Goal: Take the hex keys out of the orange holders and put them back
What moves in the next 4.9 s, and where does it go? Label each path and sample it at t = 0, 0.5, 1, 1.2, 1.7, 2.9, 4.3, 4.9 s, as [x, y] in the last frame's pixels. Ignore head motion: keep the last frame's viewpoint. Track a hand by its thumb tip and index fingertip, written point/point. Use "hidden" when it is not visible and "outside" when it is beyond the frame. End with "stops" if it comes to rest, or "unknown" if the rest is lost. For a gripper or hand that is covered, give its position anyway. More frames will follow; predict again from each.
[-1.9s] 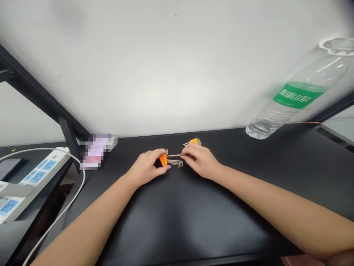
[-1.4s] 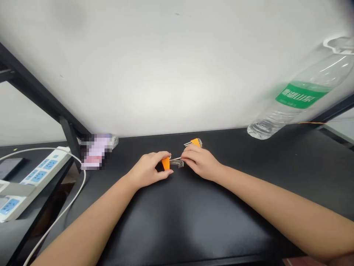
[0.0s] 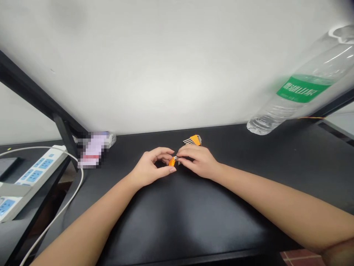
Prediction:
orange hex key holder: [172, 162] [169, 157] [161, 152] [163, 154] [166, 157] [166, 156] [168, 160] [165, 156]
left hand: [175, 171]/[174, 154] [172, 165]/[168, 150] [165, 159]/[164, 146] [167, 163]/[167, 148] [169, 166]/[170, 150] [169, 164]/[170, 147] [172, 169]/[174, 148] [168, 163]/[171, 147]
right hand: [180, 160]/[177, 161] [181, 160]/[172, 153] [188, 159]/[187, 160] [192, 163]/[192, 163] [184, 160]/[182, 162] [184, 158]/[182, 161] [179, 162]/[174, 164] [183, 161]/[182, 162]

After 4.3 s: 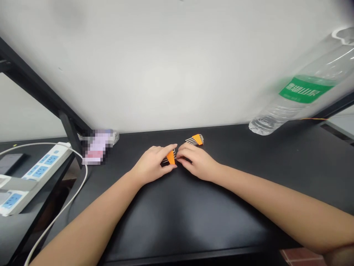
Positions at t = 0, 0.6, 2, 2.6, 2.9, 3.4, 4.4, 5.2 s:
silver hex key: hidden [177, 158] [177, 157] [174, 155] [174, 155] [172, 153] hidden hidden
thin silver hex key: hidden [177, 160] [177, 160] hidden hidden hidden [185, 157] [176, 157]
left hand: [175, 166]/[177, 146] [171, 161]/[174, 145] [172, 162]/[172, 145] [173, 165]/[175, 146] [173, 163]/[172, 143] [171, 160]/[168, 139] [172, 161]/[170, 143] [172, 161]/[171, 143]
right hand: [182, 160]/[177, 162] [185, 159]/[184, 160] [186, 157]/[185, 161] [180, 163]/[174, 163] [181, 163]/[175, 162] [182, 162]/[172, 157] [195, 162]/[195, 163] [186, 160]/[186, 164]

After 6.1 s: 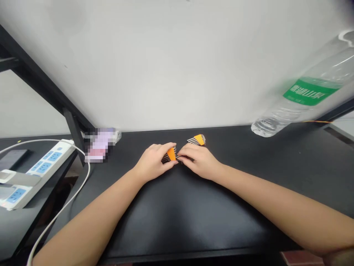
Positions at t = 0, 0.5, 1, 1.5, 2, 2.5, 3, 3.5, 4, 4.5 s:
orange hex key holder: [171, 154] [171, 152] [165, 146] [166, 147] [169, 151] [169, 152] [170, 153] [166, 149] [162, 148] [161, 146]
orange hex key holder: [199, 140] [199, 140] [199, 140] [199, 140] [199, 140] [199, 140] [199, 140] [199, 140] [195, 147] [186, 166]
left hand: [176, 162]/[176, 146] [175, 159]/[173, 144] [168, 152]/[167, 140] [169, 153]/[168, 141] [174, 159]/[171, 142] [175, 160]/[173, 143] [177, 163]/[174, 144] [171, 157]/[169, 142] [164, 152]/[166, 139] [160, 151]/[166, 140]
right hand: [182, 158]/[178, 160] [182, 159]/[177, 159] [182, 165]/[179, 162] [189, 164]/[189, 167] [186, 160]/[184, 163] [187, 160]/[184, 163] [183, 166]/[175, 162] [186, 163]/[177, 153] [196, 148]/[189, 141] [186, 164]/[178, 156]

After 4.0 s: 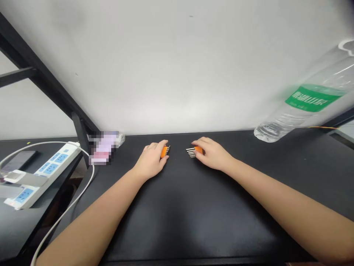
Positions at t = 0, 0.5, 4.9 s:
orange hex key holder: [197, 151] [188, 170] [189, 171]
right hand: [198, 152]/[192, 144] [188, 167]/[180, 160] unknown

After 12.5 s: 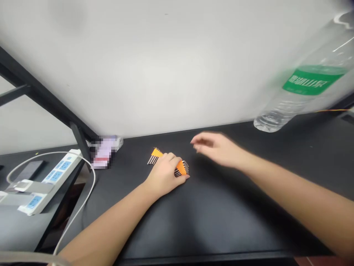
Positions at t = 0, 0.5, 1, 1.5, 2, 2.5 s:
left hand: [188, 177]/[183, 165] [185, 171]/[184, 156] [185, 169]/[182, 160] [185, 170]/[182, 163] stops
right hand: [196, 148]/[192, 144] [182, 158]/[182, 156] [183, 159]/[183, 156] [182, 161]/[182, 158] [183, 161]/[181, 157] [183, 165]/[182, 158]

